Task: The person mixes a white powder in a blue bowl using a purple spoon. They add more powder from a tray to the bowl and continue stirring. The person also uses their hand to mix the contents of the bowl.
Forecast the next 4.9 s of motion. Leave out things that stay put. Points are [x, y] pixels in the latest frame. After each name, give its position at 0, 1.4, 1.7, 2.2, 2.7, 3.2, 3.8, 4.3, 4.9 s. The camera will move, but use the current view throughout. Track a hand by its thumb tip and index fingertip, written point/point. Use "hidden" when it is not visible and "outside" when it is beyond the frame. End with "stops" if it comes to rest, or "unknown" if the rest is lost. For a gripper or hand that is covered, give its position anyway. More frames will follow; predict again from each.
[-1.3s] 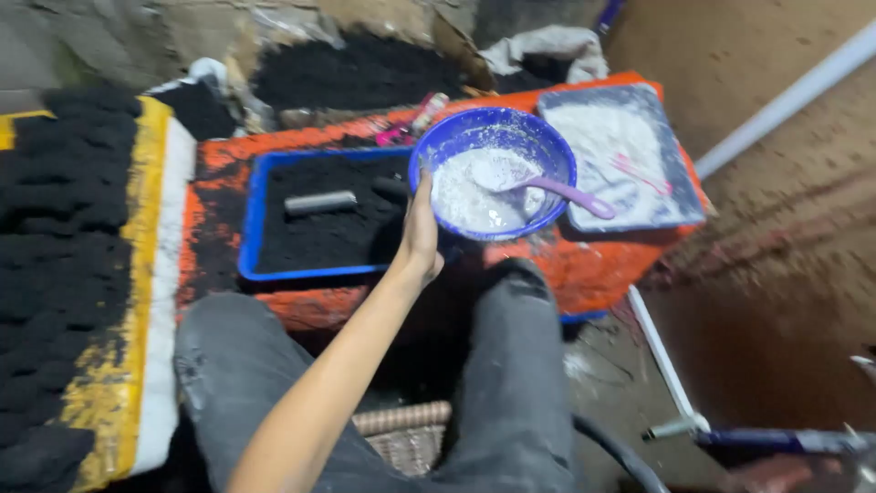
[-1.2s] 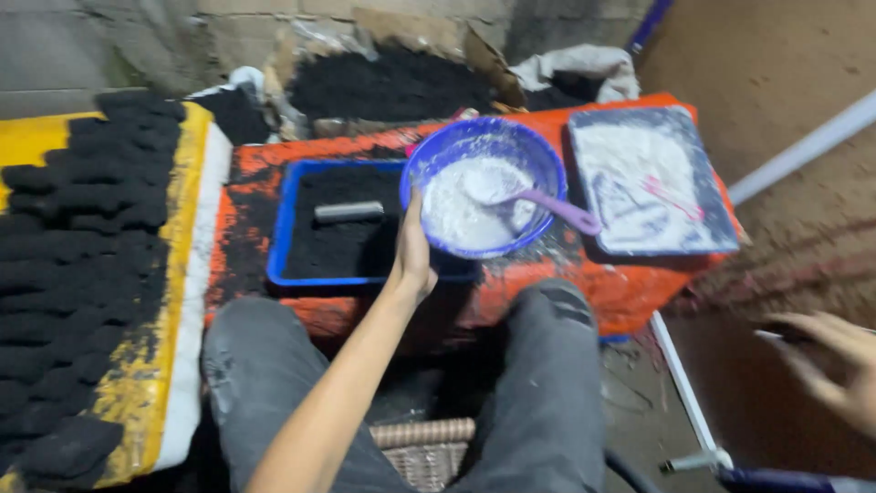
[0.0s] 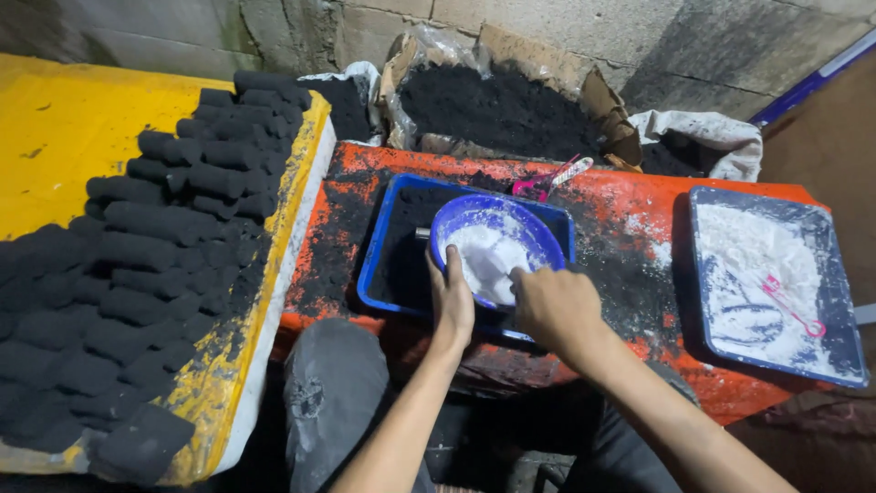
blue plastic bowl: [495, 249] [491, 251] [497, 268] [507, 270] [457, 229] [409, 195] [424, 209] [496, 254] [515, 270]
purple spoon: [509, 275] [547, 228] [546, 241] [522, 274] [477, 176] [477, 176] [477, 176] [477, 176] [581, 239]
black cylindrical rod: [563, 281] [563, 281] [563, 281] [563, 281] [547, 255] [491, 222] [466, 214] [447, 207] [447, 207]
left hand: [450, 251]/[435, 242] [449, 228]/[443, 216] [451, 244]/[439, 232] [455, 246]/[444, 238] [405, 221]/[403, 218] [357, 201]/[348, 195] [371, 207]/[367, 202] [454, 253]/[433, 236] [473, 262]/[453, 249]
right hand: [518, 304]/[521, 285] [533, 263]/[536, 223] [540, 281]/[534, 243] [509, 305]/[504, 296] [573, 272]/[577, 249] [505, 251]/[503, 208] [466, 220]/[460, 202] [563, 226]/[558, 223] [581, 279]/[578, 253]

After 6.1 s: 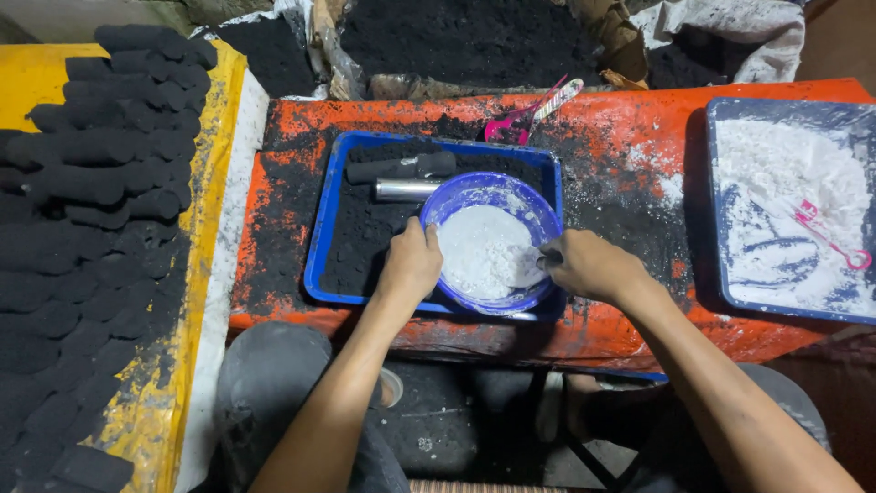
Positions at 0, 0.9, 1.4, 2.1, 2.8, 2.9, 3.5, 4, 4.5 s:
purple spoon: [539, 262] [536, 260] [514, 262] [532, 220] [497, 232] [497, 234] [535, 199] [559, 229] [529, 253]
right hand: [548, 271]/[547, 265] [534, 269]/[534, 259] [506, 271]/[502, 258] [544, 225]/[530, 199] [489, 233]/[482, 213] [493, 242]/[485, 220] [526, 214]/[510, 187] [557, 234]/[551, 229] [526, 260]/[526, 255]

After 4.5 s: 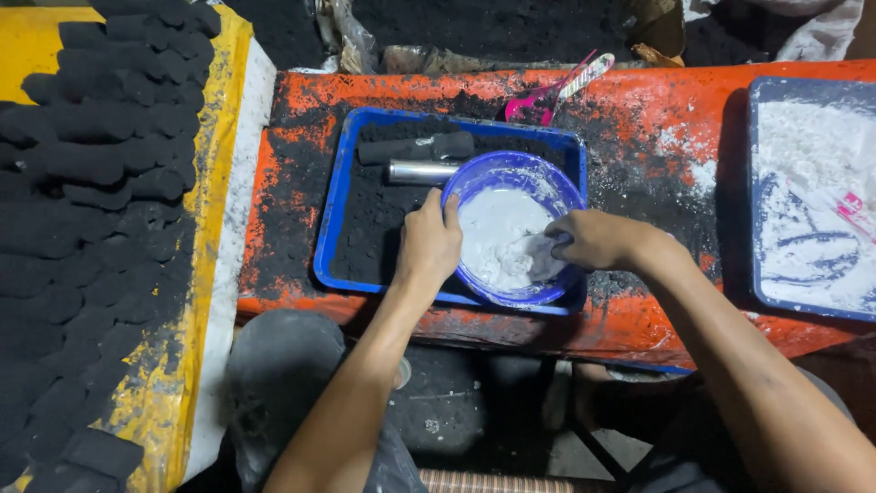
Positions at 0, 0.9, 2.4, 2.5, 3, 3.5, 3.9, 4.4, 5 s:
purple spoon: [558, 249] [548, 243] [595, 209] [600, 209] [604, 198] [569, 219] [562, 225] [585, 218] [538, 235]
right hand: [547, 250]/[547, 244] [530, 256]/[514, 216] [565, 219]/[560, 188] [557, 220]/[561, 200] [556, 213]/[582, 198] [547, 211]/[541, 189] [534, 224]/[522, 209] [549, 205]/[546, 197] [507, 242]/[496, 230]

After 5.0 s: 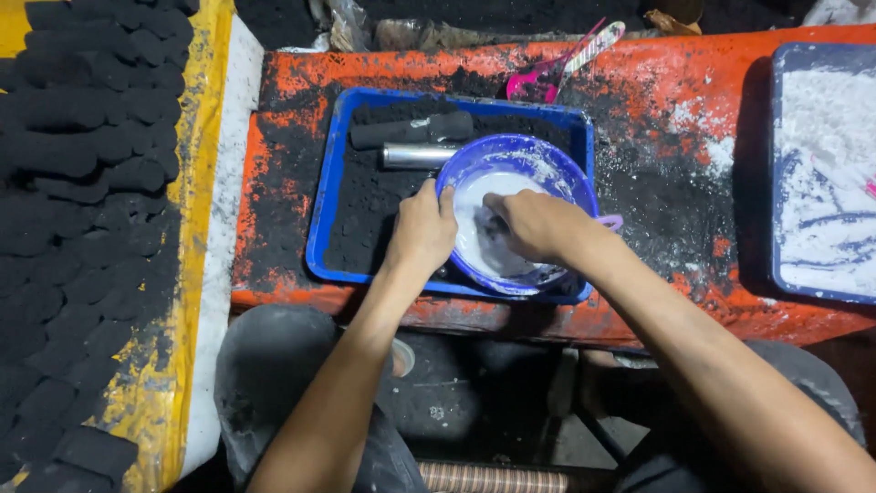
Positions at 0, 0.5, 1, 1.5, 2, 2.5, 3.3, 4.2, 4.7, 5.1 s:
purple spoon: [541, 222] [592, 202] [597, 226] [588, 229] [560, 243] [578, 200] [591, 228] [575, 227] [559, 246] [581, 209]
right hand: [508, 230]/[496, 217] [560, 190]/[544, 168] [564, 236]/[555, 225] [558, 242]/[554, 233] [531, 241]/[532, 238] [546, 187]/[541, 181] [568, 229]/[563, 213] [554, 229]/[548, 218] [545, 246]/[549, 251] [552, 206]/[546, 201]

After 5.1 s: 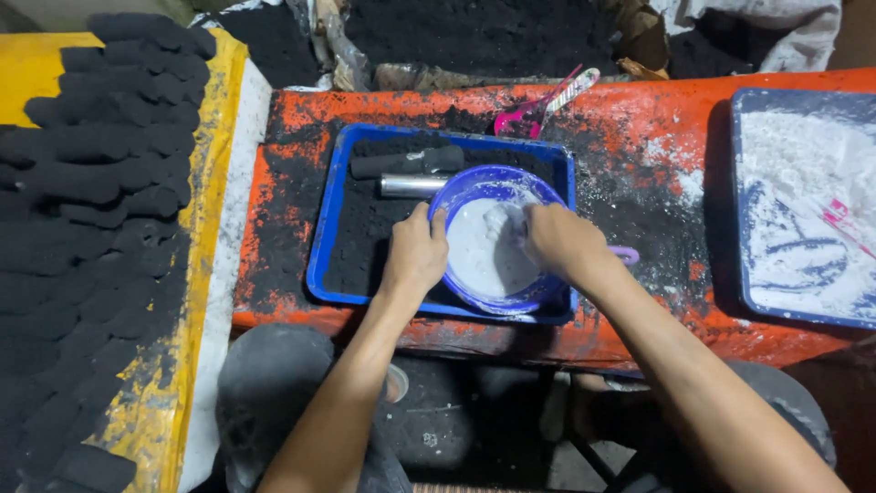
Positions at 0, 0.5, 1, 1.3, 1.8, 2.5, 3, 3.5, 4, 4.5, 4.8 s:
purple spoon: [564, 236] [546, 265] [554, 231] [550, 214] stops
powder-coated pink scoop: [839, 216] [839, 216] [839, 216] [839, 216] [838, 217] [861, 219] [827, 190] [823, 189] [849, 178] [713, 148] [564, 219]
right hand: [536, 232]/[531, 228] [534, 276]/[533, 271] [537, 235]/[530, 213] [636, 189]/[624, 151] [848, 271]/[875, 232] outside [849, 214]/[848, 206] [836, 212]/[848, 216] [871, 203]/[875, 199] [754, 166]/[754, 161] [605, 225]/[586, 201]

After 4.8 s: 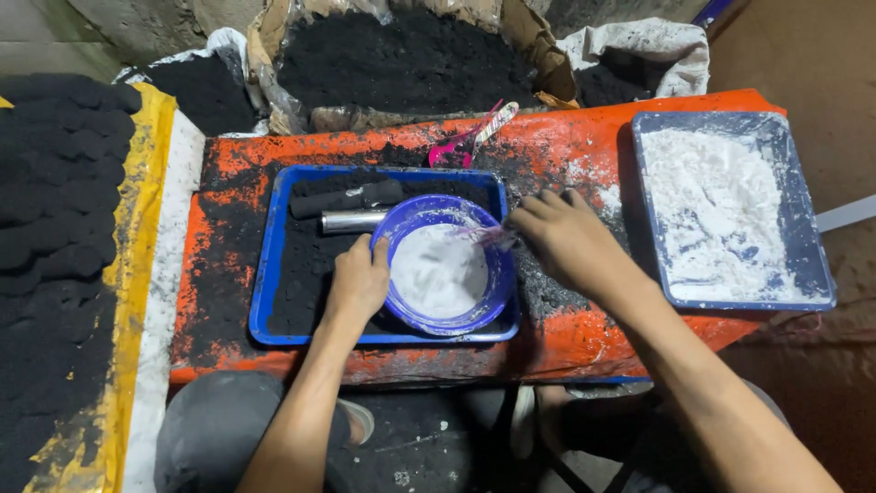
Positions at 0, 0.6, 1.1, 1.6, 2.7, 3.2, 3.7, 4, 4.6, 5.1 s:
purple spoon: [486, 237] [486, 237] [486, 237] [475, 239] [485, 267] [471, 254] [455, 263] [481, 241] [457, 231] [515, 246]
powder-coated pink scoop: [490, 237] [659, 160] [689, 234] stops
right hand: [530, 239]/[512, 219] [699, 179]/[698, 167] [663, 187]/[664, 170] [489, 255]/[480, 230] [482, 275]/[488, 272] [472, 265]/[474, 256] [452, 273]/[456, 266] [485, 251]/[492, 249] [447, 241]/[416, 230] [499, 256]/[495, 254]

